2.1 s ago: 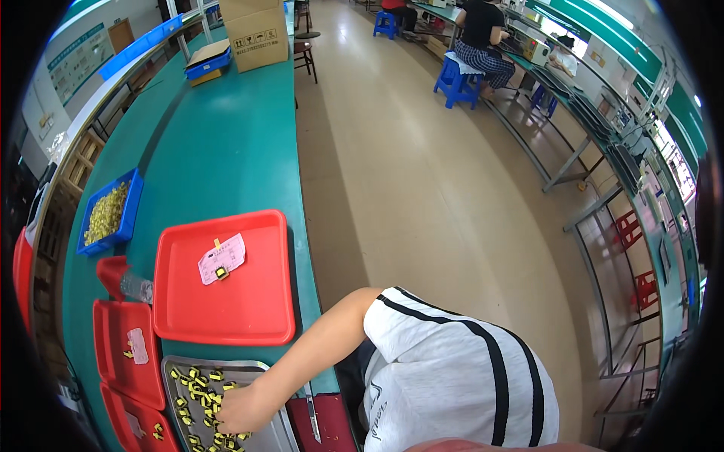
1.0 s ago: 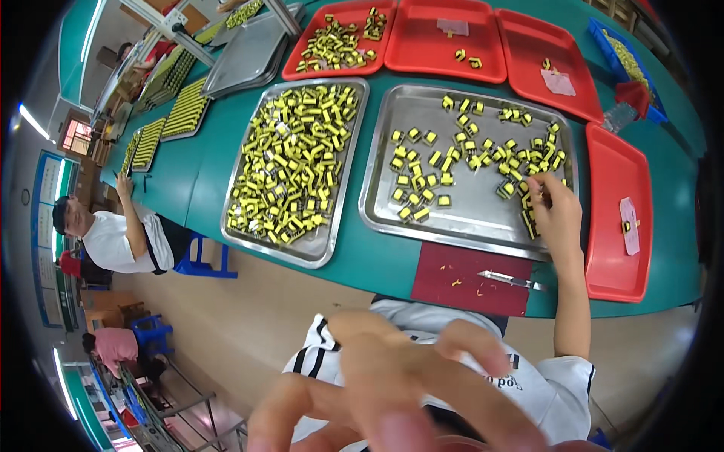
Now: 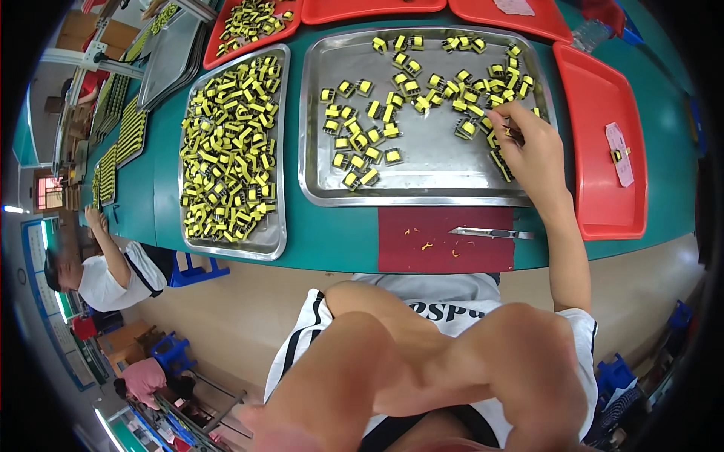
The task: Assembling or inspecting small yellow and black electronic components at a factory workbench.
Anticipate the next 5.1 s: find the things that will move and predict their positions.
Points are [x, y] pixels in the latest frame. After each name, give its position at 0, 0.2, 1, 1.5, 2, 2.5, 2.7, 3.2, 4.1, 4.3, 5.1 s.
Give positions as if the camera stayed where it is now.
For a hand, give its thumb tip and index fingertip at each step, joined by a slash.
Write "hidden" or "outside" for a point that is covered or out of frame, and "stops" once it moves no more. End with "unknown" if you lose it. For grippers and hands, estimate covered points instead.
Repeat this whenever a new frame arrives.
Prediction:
small black snips: [512, 133] [511, 134] [511, 138] [508, 140] [512, 140] [502, 140] [505, 140] [491, 135] [504, 133] [503, 134] hidden
left hand: [253, 381]/[208, 403] [230, 384]/[183, 402] outside unknown
right hand: [495, 119]/[501, 115] [492, 118]/[498, 114] [492, 125]/[497, 120] [489, 126]/[493, 119] [492, 124]/[497, 119] [486, 128]/[491, 120] [491, 127]/[499, 122] [484, 126]/[488, 122] [487, 124]/[495, 119] [488, 125]/[493, 120] [440, 44]/[401, 26]

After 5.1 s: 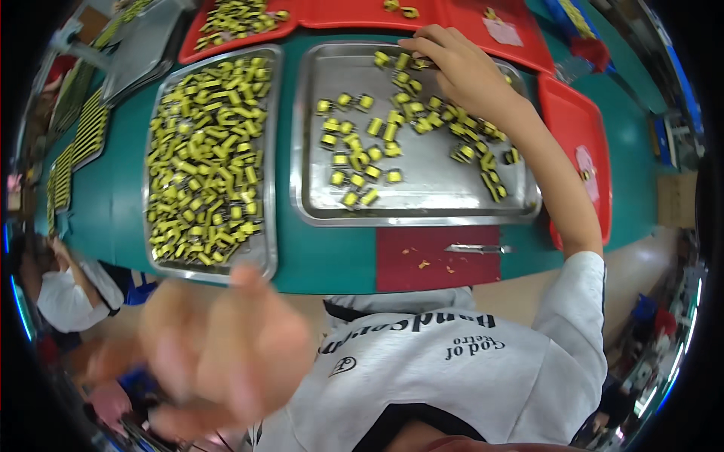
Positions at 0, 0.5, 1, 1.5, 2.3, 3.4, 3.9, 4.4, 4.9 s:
small black snips: hidden hidden hidden hidden [387, 106] [496, 198] [499, 210] [491, 243] [484, 250]
yellow and black transformer: [464, 154] hidden hidden hidden hidden [455, 179] [451, 199] [437, 238] [442, 230]
left hand: [179, 420]/[130, 377] [181, 285]/[185, 208] unknown
right hand: [446, 66]/[412, 43] [401, 63]/[392, 58] [433, 119]/[419, 113] [458, 122]/[434, 110] [393, 106]/[369, 89] [468, 194]/[475, 170] [460, 213]/[467, 184] [447, 250]/[450, 216] [451, 250]/[449, 221]

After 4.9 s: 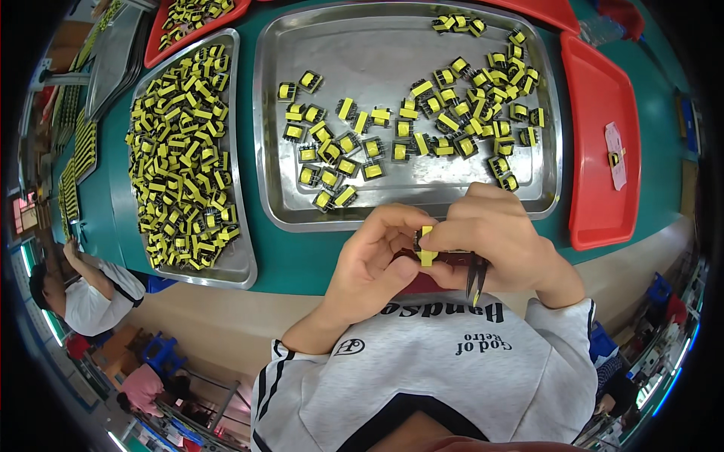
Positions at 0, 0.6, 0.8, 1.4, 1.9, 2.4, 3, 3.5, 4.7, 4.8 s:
small black snips: [476, 275] [480, 181] [492, 172] [503, 177] [488, 263] [492, 264] [501, 219] [480, 181] [491, 193] [486, 187]
yellow and black transformer: [427, 246] [389, 257] [379, 256] [368, 244] hidden hidden hidden [375, 251] hidden hidden
yellow and black transformer: [466, 147] [462, 148] [470, 151] [481, 168] [432, 235] [421, 237] [418, 243] [380, 223] hidden hidden
yellow and black transformer: [443, 147] [443, 147] [443, 147] [443, 147] [443, 147] [443, 147] [443, 147] [450, 151] [408, 242] [407, 243]
left hand: [412, 255]/[419, 216] [367, 250]/[388, 232] [341, 249]/[384, 232] [344, 224]/[384, 201] [414, 251]/[397, 177] [391, 228]/[396, 196] [391, 229]/[425, 205] [340, 210]/[394, 196] [387, 237]/[408, 197] [382, 238]/[408, 203]
right hand: [438, 267]/[432, 241] [455, 167]/[457, 136] [468, 163]/[474, 137] [487, 184]/[495, 157] [432, 268]/[422, 197] [437, 247]/[441, 212] [442, 262]/[448, 170] [455, 171]/[456, 147] [439, 213]/[443, 147] [439, 202]/[443, 143]

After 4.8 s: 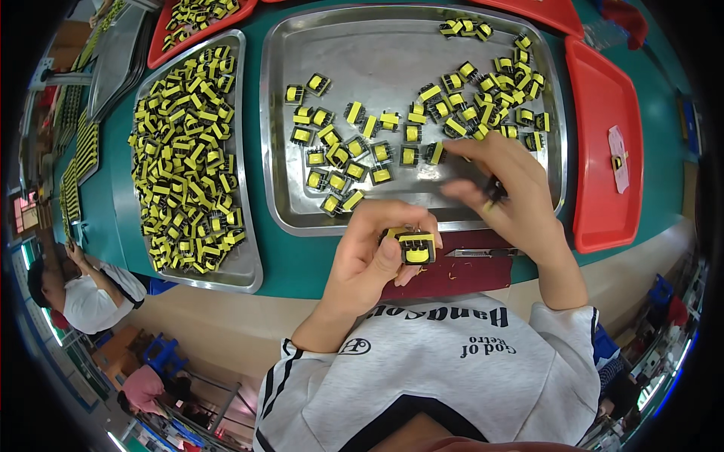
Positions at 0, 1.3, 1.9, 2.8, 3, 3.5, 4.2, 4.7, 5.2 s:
small black snips: [494, 192] [501, 222] [449, 254] [457, 250] [457, 250] [451, 252] [451, 253] [498, 226] [473, 211]
yellow and black transformer: [417, 249] hidden [373, 261] [379, 270] [379, 271] [381, 268] [382, 266] [385, 263] hidden
yellow and black transformer: [436, 153] [395, 236] [411, 255] [423, 269] [423, 271] [423, 265] [421, 264] [420, 265] [357, 249]
yellow and black transformer: hidden [448, 170] [448, 170] [448, 170] [448, 170] [448, 170] [448, 170] [448, 170] [438, 188]
left hand: [392, 243]/[417, 208] [386, 249]/[400, 215] [419, 282]/[402, 230] [436, 286]/[421, 243] [436, 284]/[421, 244] [437, 277]/[422, 241] [435, 271]/[425, 239] [425, 277]/[417, 238] [332, 232]/[375, 228]
right hand: [447, 207]/[452, 148] [453, 259]/[480, 190] [459, 252]/[460, 243] [458, 278]/[462, 260] [461, 274]/[465, 257] [462, 264]/[455, 256] [461, 270]/[452, 256] [486, 231]/[496, 195] [463, 206]/[442, 174]

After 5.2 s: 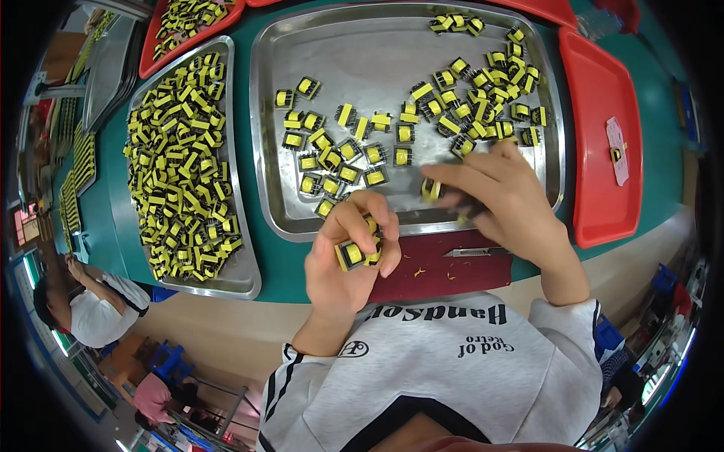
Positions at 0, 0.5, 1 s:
small black snips: [469, 210] [491, 258] [495, 274]
yellow and black transformer: [352, 254] [383, 257] [390, 254]
yellow and black transformer: [432, 189] [424, 255] [430, 259]
left hand: [324, 239]/[369, 233] [414, 266]/[398, 213] [414, 253]/[427, 228]
right hand: [459, 205]/[436, 174] [435, 282]/[424, 226] [439, 285]/[443, 244]

